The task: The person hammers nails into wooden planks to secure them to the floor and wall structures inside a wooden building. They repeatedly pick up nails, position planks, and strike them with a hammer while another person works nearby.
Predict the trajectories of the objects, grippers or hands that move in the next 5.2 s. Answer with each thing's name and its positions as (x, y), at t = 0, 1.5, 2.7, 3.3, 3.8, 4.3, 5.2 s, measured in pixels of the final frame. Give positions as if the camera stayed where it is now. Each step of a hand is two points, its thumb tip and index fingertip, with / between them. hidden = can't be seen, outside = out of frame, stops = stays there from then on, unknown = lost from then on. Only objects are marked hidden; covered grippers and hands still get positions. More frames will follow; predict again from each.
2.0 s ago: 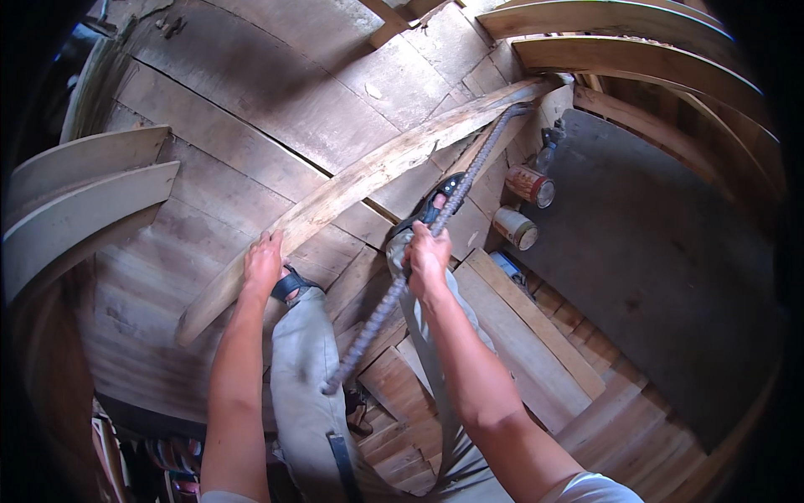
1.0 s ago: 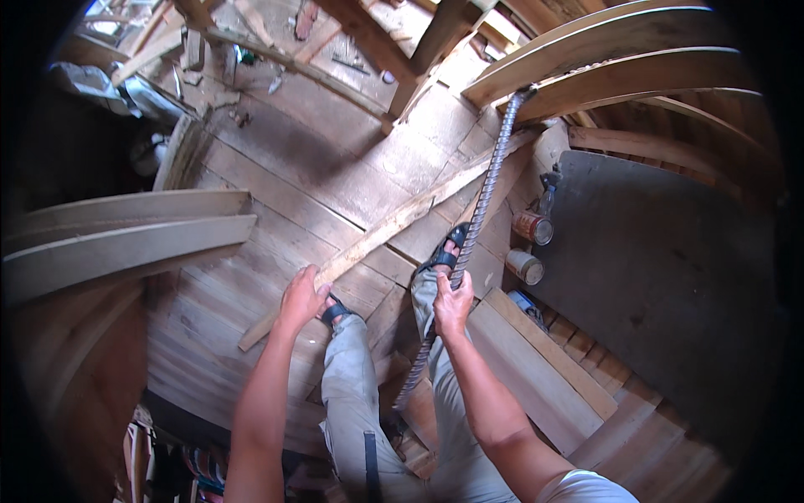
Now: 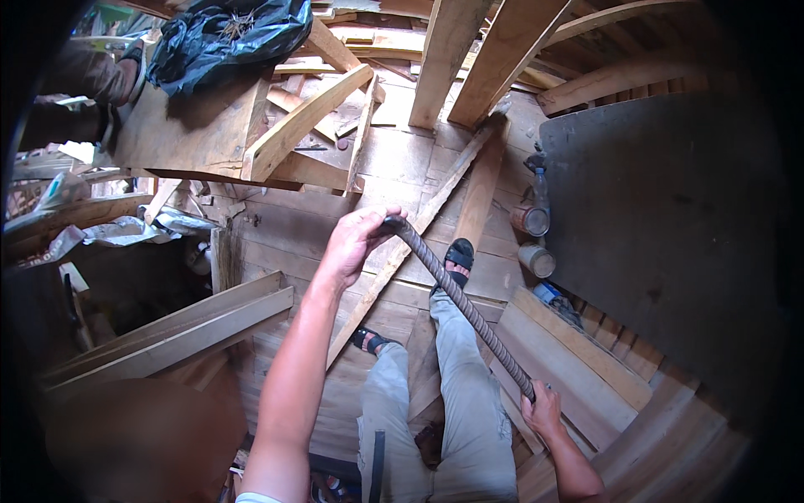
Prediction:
long pale wooden plank: (412, 235) (412, 235) (395, 278) (359, 299) (296, 383) (233, 476) (195, 463)
ribbed steel crowbar: (467, 308) (486, 354) (476, 344) (465, 351) (429, 400) (426, 417) (472, 442)
left hand: (382, 211)/(396, 209) (366, 370)/(362, 366) (357, 322)/(362, 316) (331, 341)/(331, 330) (286, 430)/(286, 418) (253, 490)/(248, 483) (224, 485)/(204, 462)
right hand: (529, 397)/(530, 389) (497, 385)/(508, 375) (494, 399)/(503, 390) (490, 406)/(500, 396) (500, 457)/(504, 440) (514, 461)/(513, 446) (465, 448)/(462, 445)

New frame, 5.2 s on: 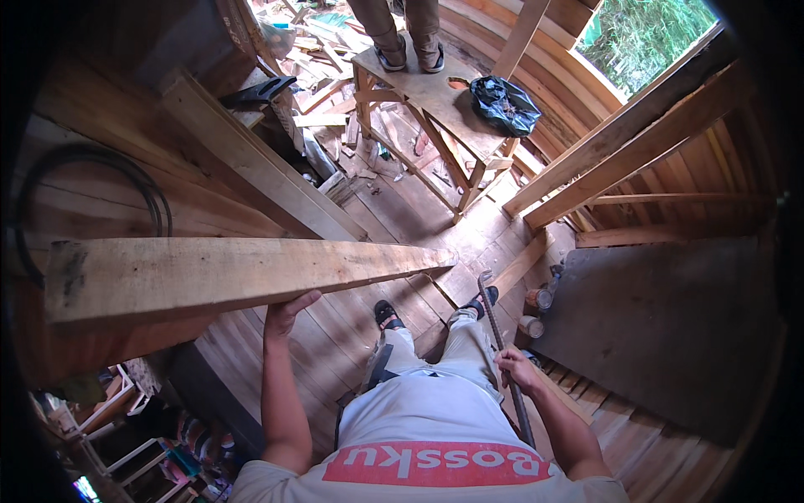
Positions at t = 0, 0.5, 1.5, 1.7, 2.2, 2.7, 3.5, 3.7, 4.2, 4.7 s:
long pale wooden plank: (276, 269) (279, 249) (289, 258) (275, 259) (309, 282) (233, 274) (189, 250) (177, 254) (224, 286) (200, 303)
ribbed steel crowbar: (505, 356) (492, 323) (496, 304) (496, 291) (494, 280) (490, 270) (471, 284) (484, 289) (468, 297) (558, 244)
left hand: (313, 295)/(302, 269) (282, 234)/(261, 257) (271, 249)/(245, 277) (281, 250)/(251, 284) (296, 283)/(267, 295) (220, 271)/(194, 268) (153, 304)/(158, 288) (118, 331)/(134, 293) (300, 321)/(270, 299) (212, 326)/(199, 307)
right hand: (498, 361)/(495, 360) (479, 309)/(482, 304) (494, 282)/(485, 283) (489, 290)/(490, 289) (485, 275)/(488, 277) (481, 281)/(483, 270) (452, 296)/(455, 266) (458, 300)/(461, 279) (429, 309)/(427, 290) (520, 284)/(507, 285)

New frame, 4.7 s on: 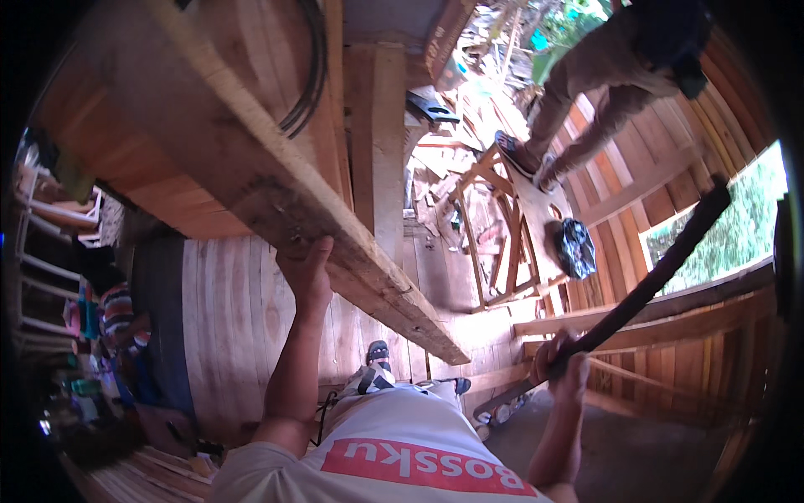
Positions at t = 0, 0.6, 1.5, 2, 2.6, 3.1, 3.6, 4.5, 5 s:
long pale wooden plank: (301, 214) (282, 200) (281, 202) (291, 201) (294, 191) (309, 189) (307, 202) (317, 172) (327, 174)
ribbed steel crowbar: (603, 333) (457, 347) (460, 347) (458, 343) (469, 338) (477, 338) (461, 348) (505, 334) (463, 342)
left hand: (326, 239)/(310, 216) (329, 226)/(302, 211) (327, 228)/(296, 214) (340, 228)/(303, 215) (346, 223)/(310, 209) (362, 224)/(323, 205) (366, 236)/(331, 216) (360, 207)/(324, 190) (374, 219)/(342, 193)
right hand: (575, 345)/(554, 350) (469, 376)/(469, 390) (464, 380)/(467, 384) (458, 376)/(461, 379) (468, 370)/(465, 377) (473, 368)/(474, 373) (463, 375)/(466, 382) (497, 369)/(487, 382) (464, 369)/(464, 380)

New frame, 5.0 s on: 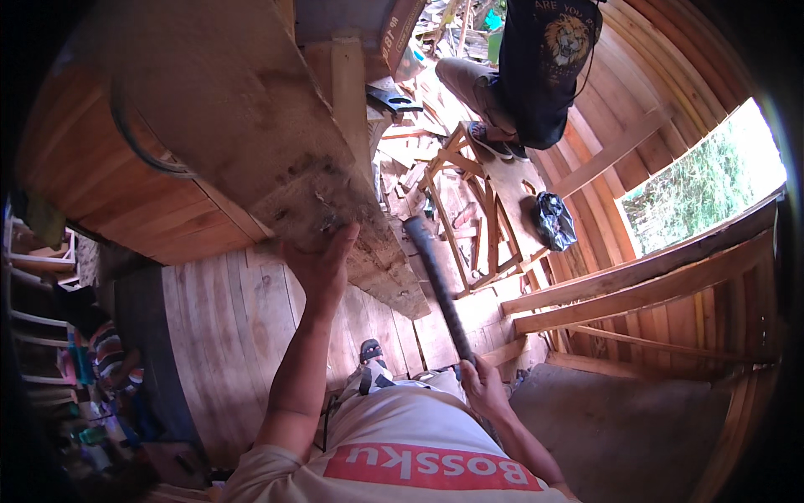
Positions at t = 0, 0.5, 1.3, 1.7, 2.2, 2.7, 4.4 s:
long pale wooden plank: (295, 182) (296, 184) (324, 180) (265, 210) (240, 244) (230, 242) (283, 263)
ribbed steel crowbar: (457, 333) (450, 330) (458, 334) (475, 340) (467, 351) (448, 337) (466, 320)
left hand: (351, 224)/(313, 200) (356, 230)/(313, 202) (358, 230)/(322, 211) (253, 228)/(242, 203) (176, 262)/(232, 204) (154, 231)/(200, 199) (122, 306)/(153, 249)
right hand: (462, 360)/(463, 370) (457, 358)/(460, 361) (462, 362)/(470, 365) (487, 368)/(482, 387) (487, 383)/(478, 397) (467, 371)/(460, 386) (465, 359)/(461, 366)

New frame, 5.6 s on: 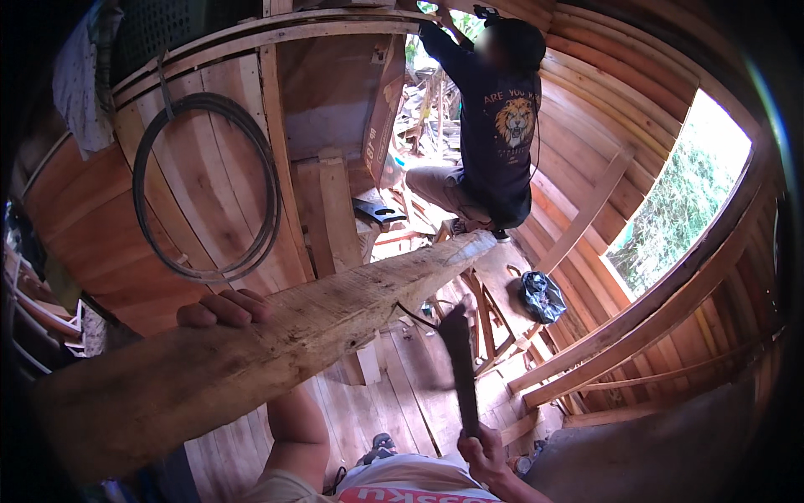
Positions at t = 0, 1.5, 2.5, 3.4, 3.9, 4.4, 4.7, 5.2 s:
long pale wooden plank: (289, 337) (279, 316) (290, 310) (301, 313) (302, 312) (307, 316) (303, 321) (308, 305)
ribbed steel crowbar: (467, 402) (496, 387) (470, 386) (501, 400) (493, 407) (483, 409) (481, 407) (488, 397)
left hand: (201, 358)/(207, 315) (178, 305)/(191, 296) (192, 307)/(207, 281) (187, 313)/(209, 287) (196, 311)/(216, 278) (197, 318)/(219, 283) (190, 333)/(215, 282) (205, 313)/(220, 269)
right hand: (463, 439)/(463, 444) (502, 421)/(483, 434) (473, 424)/(465, 426) (484, 442)/(474, 444) (476, 444)/(472, 445) (471, 440)/(466, 444) stops

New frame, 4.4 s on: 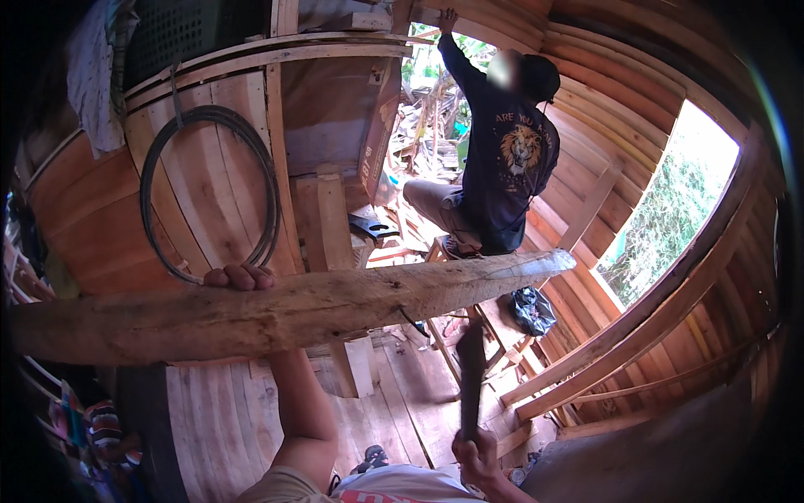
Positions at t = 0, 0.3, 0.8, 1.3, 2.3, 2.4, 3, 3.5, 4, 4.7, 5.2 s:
long pale wooden plank: (301, 312) (299, 314) (303, 302) (299, 299) (310, 309) (307, 308) (266, 362) (283, 341) (288, 332) (297, 331) (295, 321)
ribbed steel crowbar: (470, 409) (468, 407) (475, 397) (493, 401) (509, 400) (507, 396) (577, 367) (462, 417) (475, 415) (477, 413) (480, 422)
left hand: (200, 311)/(223, 279) (194, 321)/(221, 275) (208, 307)/(224, 266) (205, 314)/(222, 261) (218, 308)/(244, 271) (212, 299)/(241, 271) (214, 336)/(242, 322) (236, 327)/(256, 304) (228, 324)/(249, 296) (233, 321)/(252, 297) (237, 310)/(254, 285)
right hand: (458, 439)/(455, 444) (458, 437)/(456, 441) (457, 436)/(457, 438) (468, 437)/(464, 440) (484, 437)/(478, 447) (492, 435)/(487, 447) (557, 409)/(544, 419) (467, 445)/(466, 452) (473, 448)/(472, 457) (464, 445)/(462, 448) (465, 455)/(466, 458)

